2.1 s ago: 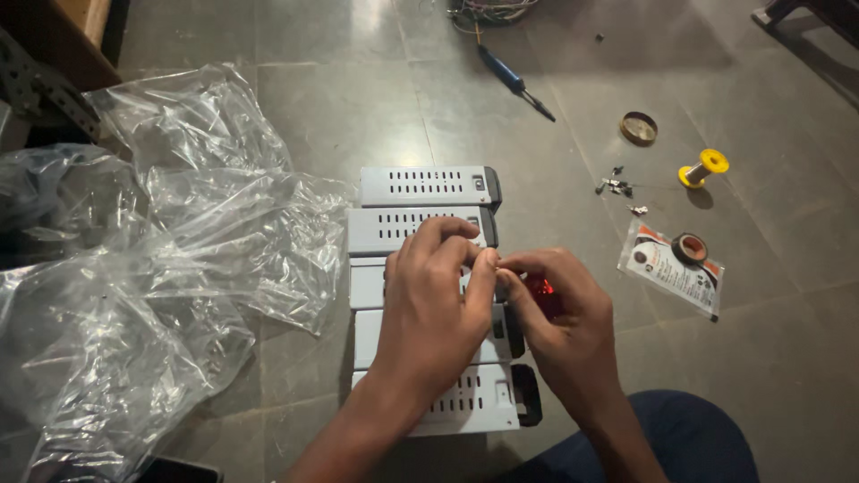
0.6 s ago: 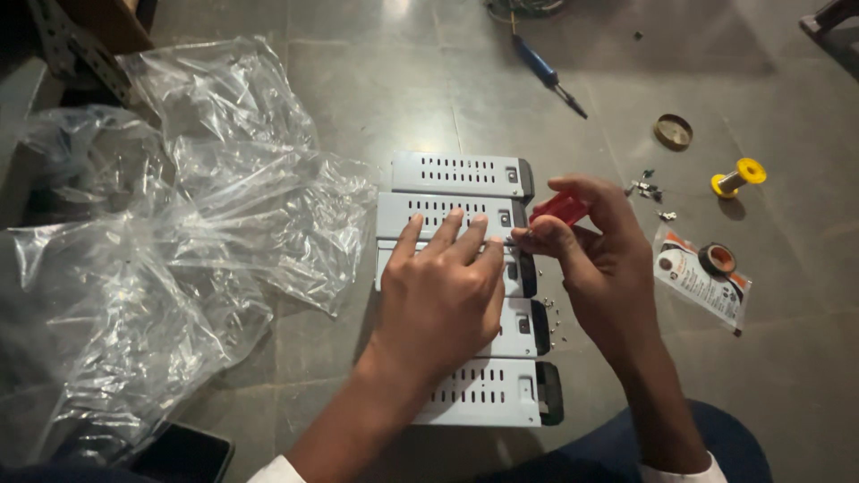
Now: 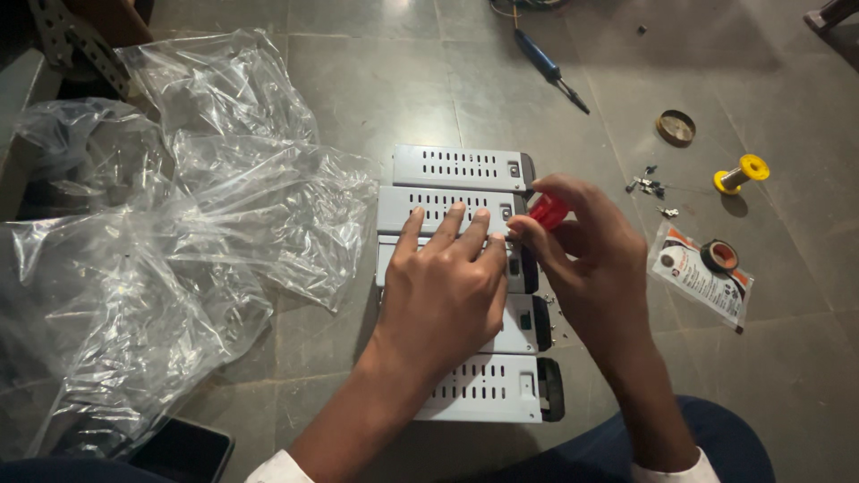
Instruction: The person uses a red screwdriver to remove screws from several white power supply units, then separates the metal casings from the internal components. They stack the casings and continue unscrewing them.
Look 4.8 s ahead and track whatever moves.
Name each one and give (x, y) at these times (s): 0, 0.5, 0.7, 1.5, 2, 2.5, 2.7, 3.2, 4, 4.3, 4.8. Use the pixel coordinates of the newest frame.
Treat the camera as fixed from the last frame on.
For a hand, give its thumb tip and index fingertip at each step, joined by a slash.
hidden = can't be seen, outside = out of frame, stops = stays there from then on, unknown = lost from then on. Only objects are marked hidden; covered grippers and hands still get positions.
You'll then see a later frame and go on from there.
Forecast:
red screwdriver: (545, 212) (544, 216) (529, 224) (538, 212) (540, 213) (542, 212) (538, 215) (540, 215) (544, 216) (538, 216) (532, 215)
left hand: (498, 269)/(496, 238) (497, 274)/(498, 239) (490, 276)/(496, 238) (499, 273)/(500, 234) (500, 267)/(502, 236) (502, 277)/(503, 235) (503, 267)/(503, 233) (499, 272)/(501, 237) (492, 250)/(497, 229) (500, 249)/(506, 221) (502, 252)/(506, 226)
right hand: (521, 225)/(538, 183) (523, 233)/(521, 191) (530, 241)/(506, 202) (526, 221)/(520, 177) (532, 219)/(522, 170) (529, 224)/(531, 185) (533, 224)/(526, 185) (535, 224)/(530, 187) (524, 239)/(527, 189) (533, 234)/(531, 183) (522, 238)/(529, 187)

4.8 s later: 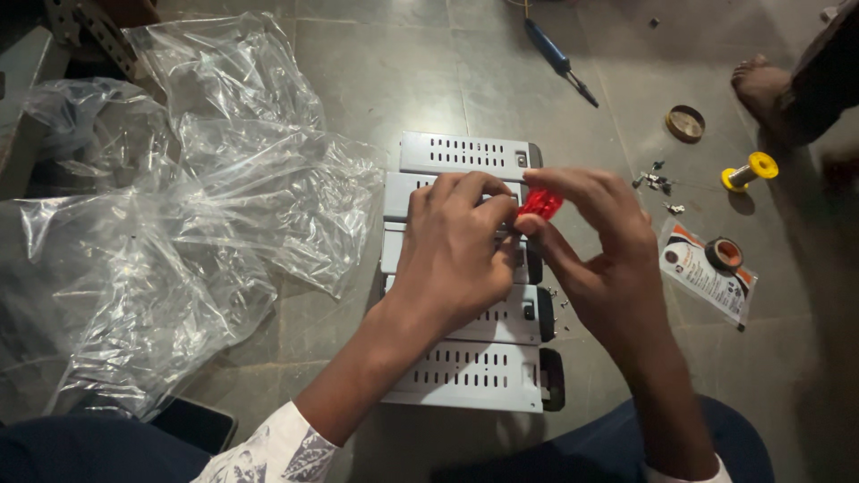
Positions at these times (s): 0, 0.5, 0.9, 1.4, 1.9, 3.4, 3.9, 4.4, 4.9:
red screwdriver: (538, 207) (553, 210) (543, 212) (614, 196) (621, 229) (596, 249) (619, 253) (592, 226) (559, 192)
left hand: (506, 244)/(511, 218) (506, 242)/(515, 226) (512, 248)/(513, 215) (515, 239)/(530, 215) (511, 228)/(504, 222) (552, 186)/(531, 190) (532, 202)/(506, 168) (486, 222)/(495, 183) (501, 265)/(503, 216)
right hand: (527, 229)/(535, 179) (540, 225)/(546, 191) (543, 231)/(532, 181) (614, 199)/(622, 161) (635, 204)/(629, 178) (552, 232)/(556, 204) (577, 252)/(584, 247) (587, 265)/(583, 241) (547, 197)/(559, 162)

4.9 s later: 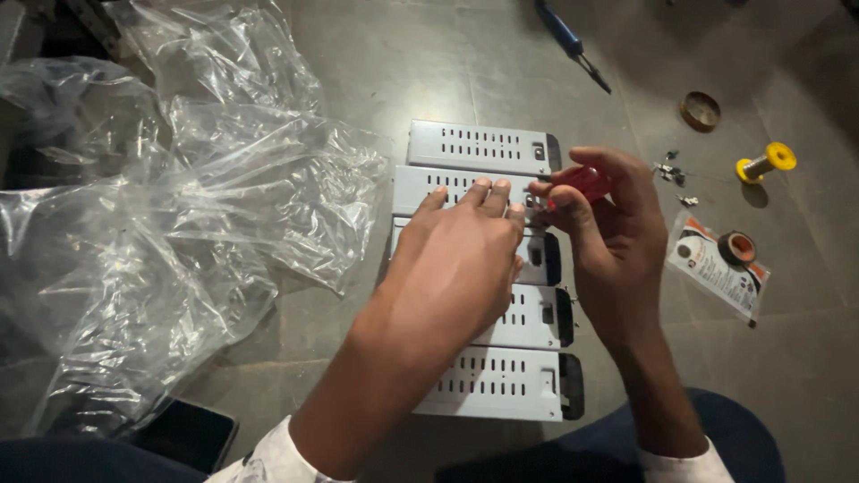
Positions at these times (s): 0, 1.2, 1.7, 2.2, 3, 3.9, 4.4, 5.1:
red screwdriver: (574, 185) (566, 196) (576, 195) (564, 200) (562, 194) stops
left hand: (511, 260)/(513, 209) (497, 262)/(511, 226) (500, 257)/(511, 217) (510, 263)/(511, 225) (509, 262)/(511, 223) (522, 222)/(522, 200) stops
right hand: (562, 190)/(576, 153) (538, 217)/(546, 171) (545, 211)/(545, 160) (556, 211)/(569, 163) (554, 207)/(552, 164) (537, 204)/(553, 159) (544, 213)/(542, 175) (543, 207)/(548, 164)

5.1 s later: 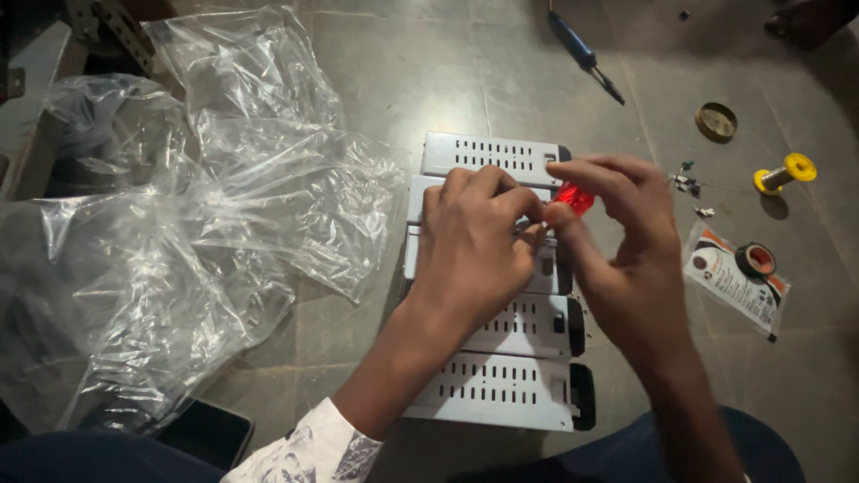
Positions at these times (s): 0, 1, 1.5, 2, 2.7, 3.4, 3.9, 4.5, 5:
red screwdriver: (572, 200) (569, 203) (574, 202) (572, 206) (572, 211) (598, 208) (651, 210) (637, 221) (628, 222)
left hand: (535, 231)/(535, 214) (518, 230)/(533, 218) (514, 239)/(538, 211) (529, 228)/(540, 217) (533, 238)/(541, 217) (539, 234)/(546, 225) (536, 228)/(538, 215) (526, 231)/(520, 220) (535, 257)/(523, 223)
right hand: (555, 217)/(560, 175) (552, 226)/(561, 174) (567, 231)/(559, 174) (558, 221)/(561, 181) (571, 233)/(558, 181) (585, 222)/(584, 168) (649, 203)/(654, 165) (646, 210)/(647, 175) (634, 210)/(635, 176)

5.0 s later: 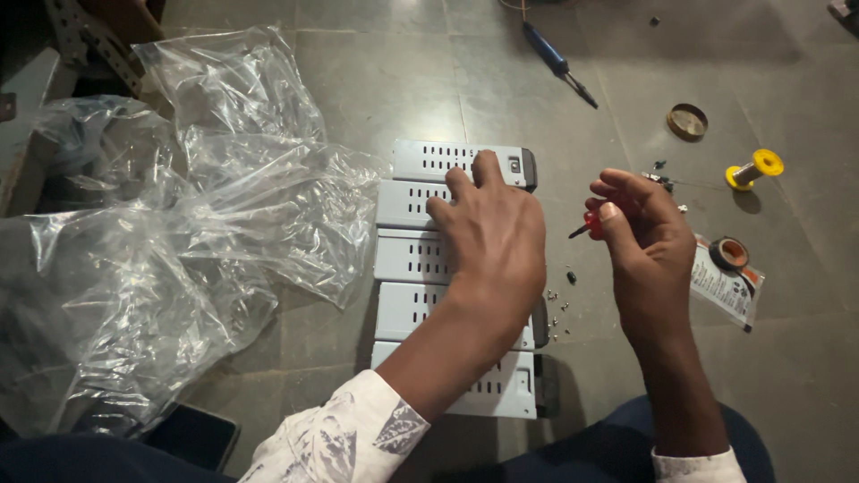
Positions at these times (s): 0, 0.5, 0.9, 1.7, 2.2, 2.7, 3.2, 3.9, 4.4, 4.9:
red screwdriver: (601, 220) (595, 244) (579, 241) (545, 234) (562, 188) (544, 192) stops
left hand: (513, 257)/(501, 225) (523, 245)/(506, 222) (512, 237)/(495, 216) (478, 182)/(469, 185) (473, 204)/(475, 197) (476, 206)/(479, 198) (473, 206)/(477, 197) (480, 212)/(479, 201) (473, 218)/(483, 191) (484, 208)/(478, 184)
right hand: (606, 208)/(606, 175) (604, 203)/(589, 192) (562, 218)/(548, 204) (510, 230)/(508, 213) (557, 182)/(569, 145) (532, 192)/(547, 162) (540, 190)/(555, 159) (532, 194)/(547, 164) (541, 191)/(555, 162) (542, 191)/(555, 163)

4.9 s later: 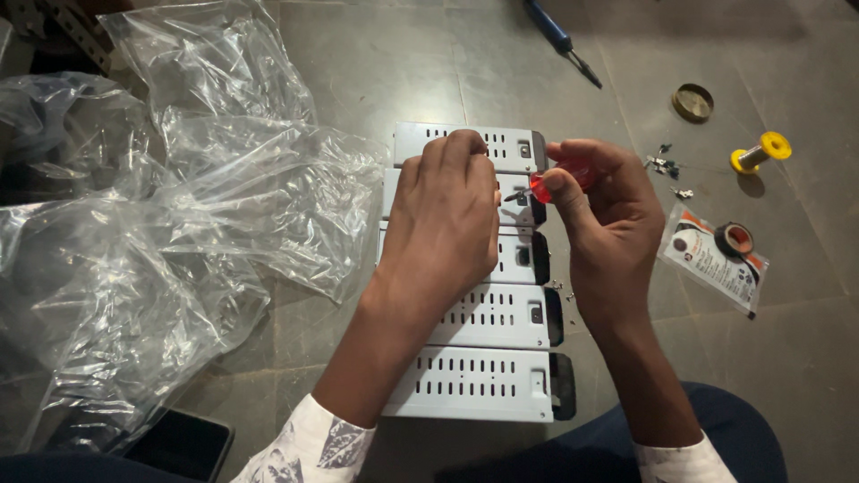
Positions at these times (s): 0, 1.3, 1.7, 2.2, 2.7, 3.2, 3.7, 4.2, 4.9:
red screwdriver: (554, 182) (549, 187) (548, 188) (604, 187) (618, 284) (637, 346) hidden hidden hidden
right hand: (550, 178)/(564, 148) (549, 178)/(561, 162) (550, 177)/(559, 161) (643, 168)/(626, 159) (608, 272)/(608, 276) (580, 314)/(604, 335) (526, 386)/(530, 377) (565, 352)/(560, 349) (552, 335)/(553, 340)

